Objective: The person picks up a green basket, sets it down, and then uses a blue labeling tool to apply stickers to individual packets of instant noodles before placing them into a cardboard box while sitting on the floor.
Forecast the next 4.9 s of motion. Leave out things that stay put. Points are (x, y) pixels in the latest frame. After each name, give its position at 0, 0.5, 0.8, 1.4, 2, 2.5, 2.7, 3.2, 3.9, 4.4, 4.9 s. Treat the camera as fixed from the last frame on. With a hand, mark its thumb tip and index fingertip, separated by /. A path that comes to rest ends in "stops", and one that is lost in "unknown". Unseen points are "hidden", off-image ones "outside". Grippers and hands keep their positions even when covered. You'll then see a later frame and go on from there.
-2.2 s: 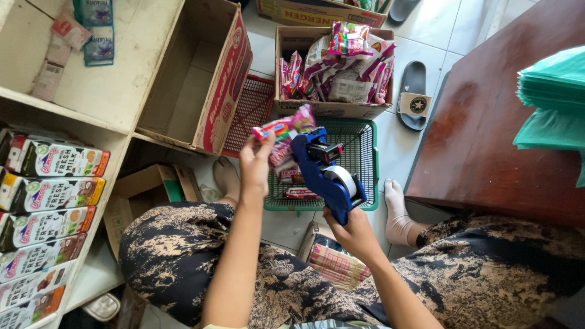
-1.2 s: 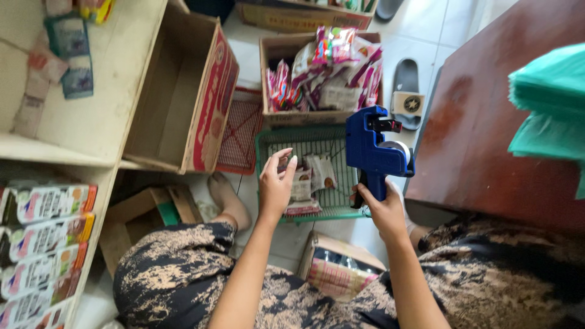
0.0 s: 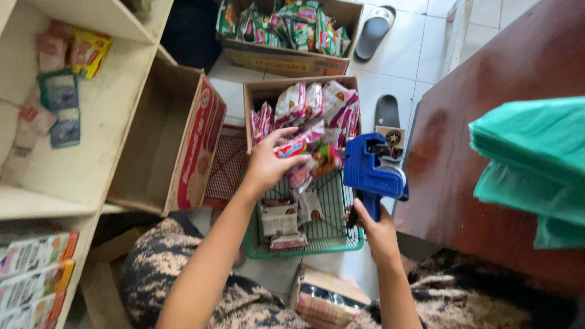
blue price labeling gun: (371, 171) (355, 183) (366, 181) (374, 180) (389, 181) (381, 186) (341, 201) (309, 214) (335, 193) (353, 174) (358, 172)
pink instant noodle packet: (309, 151) (311, 231) (309, 230) (317, 230) (324, 224) (291, 195) (279, 185) (267, 186) (278, 198) stops
left hand: (306, 160)/(294, 130) (307, 217)/(302, 199) (286, 201)/(299, 204) (289, 197)/(301, 203) (294, 199)/(303, 199) (260, 187)/(272, 184) (254, 181)/(266, 180) (245, 184)/(261, 190) (289, 202)/(289, 194) (288, 152)/(279, 136) (299, 116)/(304, 99)
right hand: (357, 205)/(357, 202) (345, 222)/(346, 213) (344, 224)/(349, 212) (347, 227)/(356, 214) (361, 222)/(367, 209) (357, 226)/(362, 218) (330, 244)/(331, 237) (312, 255)/(318, 254) (335, 233)/(338, 221) (341, 209)/(345, 202) (346, 209)/(349, 202)

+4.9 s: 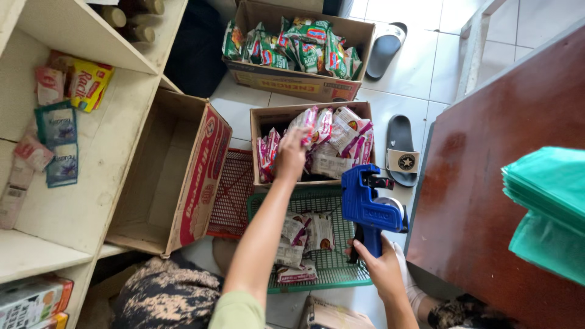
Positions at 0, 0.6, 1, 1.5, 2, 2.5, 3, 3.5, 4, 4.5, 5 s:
blue price labeling gun: (369, 203) (387, 212) (383, 223) (391, 221) (404, 222) (398, 220) (383, 220) (388, 220) (410, 232) (325, 250) (320, 250)
pink instant noodle packet: (302, 126) (302, 260) (316, 270) (313, 277) (324, 280) (324, 278) (324, 277) (322, 274) (282, 229) (284, 219) (271, 213)
left hand: (307, 141)/(312, 124) (275, 235)/(285, 230) (291, 244)/(301, 237) (285, 240)/(299, 235) (293, 244)/(309, 233) (303, 249)/(308, 234) (308, 252)/(313, 238) (303, 250)/(310, 237) (252, 218)/(259, 217) (260, 215)/(268, 217) (246, 213)/(254, 216)
right hand: (357, 243)/(359, 235) (365, 253)/(368, 243) (352, 270)/(361, 256) (355, 272)/(367, 259) (366, 271)/(376, 252) (361, 269)/(371, 256) (354, 268)/(368, 257) (358, 268)/(371, 257) (371, 274)/(379, 263) (326, 296)/(325, 286) (327, 297)/(327, 291)

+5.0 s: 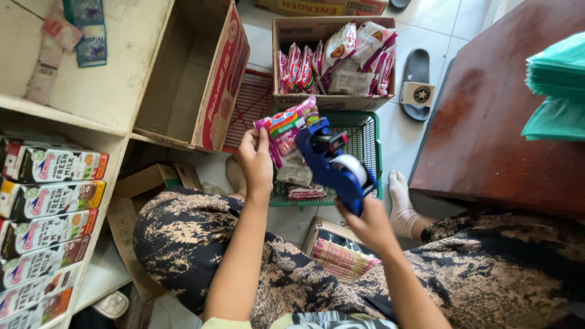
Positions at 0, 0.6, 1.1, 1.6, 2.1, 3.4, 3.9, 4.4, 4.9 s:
blue price labeling gun: (333, 164) (373, 145) (386, 133) (392, 128) (396, 130) (409, 133) (416, 134) (417, 133) (407, 133)
pink instant noodle packet: (287, 128) (318, 169) stops
pink instant noodle packet: (339, 45) (339, 45) (339, 45) (325, 51) (322, 174) (338, 183) (337, 179) (328, 170) (332, 174)
left hand: (262, 127)/(269, 132) (307, 147)/(305, 141) (331, 79)/(324, 56) (314, 67)/(309, 54) (296, 157)/(304, 142) (316, 155)/(319, 147) (308, 148)/(313, 144) (292, 140)/(296, 147) (299, 142)/(303, 150)
right hand: (338, 205)/(338, 202) (366, 181)/(377, 177) (368, 167)/(373, 162) (377, 162)/(378, 157) (378, 168)/(377, 161) (367, 180)/(382, 170) (376, 177)/(386, 167) (377, 175)/(381, 168) (369, 177)/(381, 169)

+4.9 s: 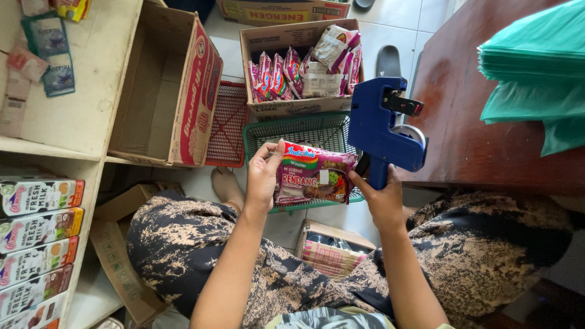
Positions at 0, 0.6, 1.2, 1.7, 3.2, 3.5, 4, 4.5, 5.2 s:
blue price labeling gun: (384, 128) (378, 131) (326, 157) (337, 154) (384, 123) (389, 122) (389, 130) (391, 127) (408, 127)
pink instant noodle packet: (315, 174) (284, 146) (279, 136) (265, 144) (285, 173) stops
pink instant noodle packet: (333, 46) (333, 46) (333, 46) (333, 46) (321, 66) (301, 145) (325, 170) (317, 174) (328, 174)
left hand: (280, 145)/(285, 152) (268, 145)/(272, 142) (262, 138)/(269, 140) (252, 148)/(258, 153) (310, 78)/(304, 65) (274, 145)/(277, 132) (298, 161)/(306, 154) (286, 148)/(297, 148) (293, 148)/(301, 151)
right hand: (352, 173)/(364, 165) (359, 170)/(360, 166) (328, 196)/(331, 188) (337, 192)/(340, 182) (367, 156)/(367, 155) (366, 157)/(368, 155) (357, 177)/(366, 162) (356, 172)/(364, 167) (374, 167)/(379, 162)

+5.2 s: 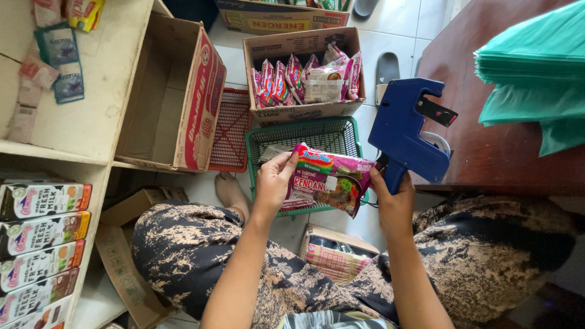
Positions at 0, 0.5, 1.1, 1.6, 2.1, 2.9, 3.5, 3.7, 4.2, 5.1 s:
blue price labeling gun: (409, 132) (372, 149) (319, 174) (352, 152) (368, 143) (380, 122) (391, 122) (385, 121) (390, 128) (400, 127)
pink instant noodle packet: (331, 179) (290, 141) (283, 139) (280, 156) (336, 162) stops
pink instant noodle packet: (325, 85) (325, 85) (325, 85) (325, 85) (325, 85) (322, 81) (331, 106) (327, 154) (325, 164) (323, 159)
left hand: (296, 154)/(303, 156) (255, 142)/(266, 138) (256, 144)/(266, 141) (273, 160)/(274, 157) (269, 149)/(267, 139) (350, 105)/(343, 79) (306, 121)/(297, 100) (294, 154)/(292, 134) (298, 152)/(299, 139) (285, 142)/(297, 143)
right hand: (376, 171)/(380, 167) (357, 189)/(364, 185) (324, 210)/(331, 212) (349, 191)/(354, 180) (355, 177)/(360, 175) (367, 152)/(367, 151) (374, 152)/(371, 151) (375, 153)/(370, 155) (360, 170)/(367, 165) (364, 170)/(371, 162)

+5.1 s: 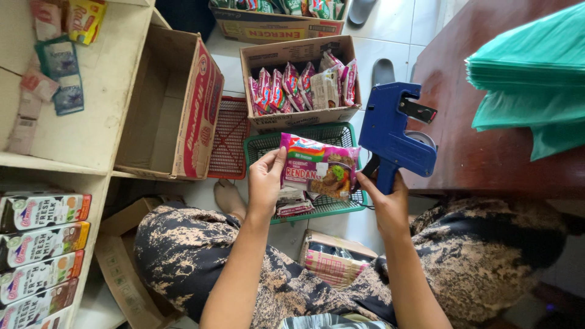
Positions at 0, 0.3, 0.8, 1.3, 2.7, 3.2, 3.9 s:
blue price labeling gun: (395, 133) (374, 147) (319, 169) (364, 149) (375, 132) (389, 126) (375, 143)
pink instant noodle packet: (319, 167) (290, 144) (275, 136) (284, 144) hidden hidden hidden
pink instant noodle packet: (324, 90) (324, 90) (324, 90) (324, 90) (321, 93) (310, 125) (331, 174)
left hand: (282, 150)/(294, 151) (264, 141)/(273, 140) (253, 138)/(264, 139) (275, 151)/(278, 151) (333, 114)/(317, 90) (292, 126)/(288, 107) (308, 163)/(311, 151)
right hand: (361, 176)/(368, 168) (353, 185)/(358, 180) (320, 207)/(326, 211) (355, 187)/(363, 182) (364, 162)/(364, 162) (373, 159)/(372, 159) (362, 174)/(360, 169)

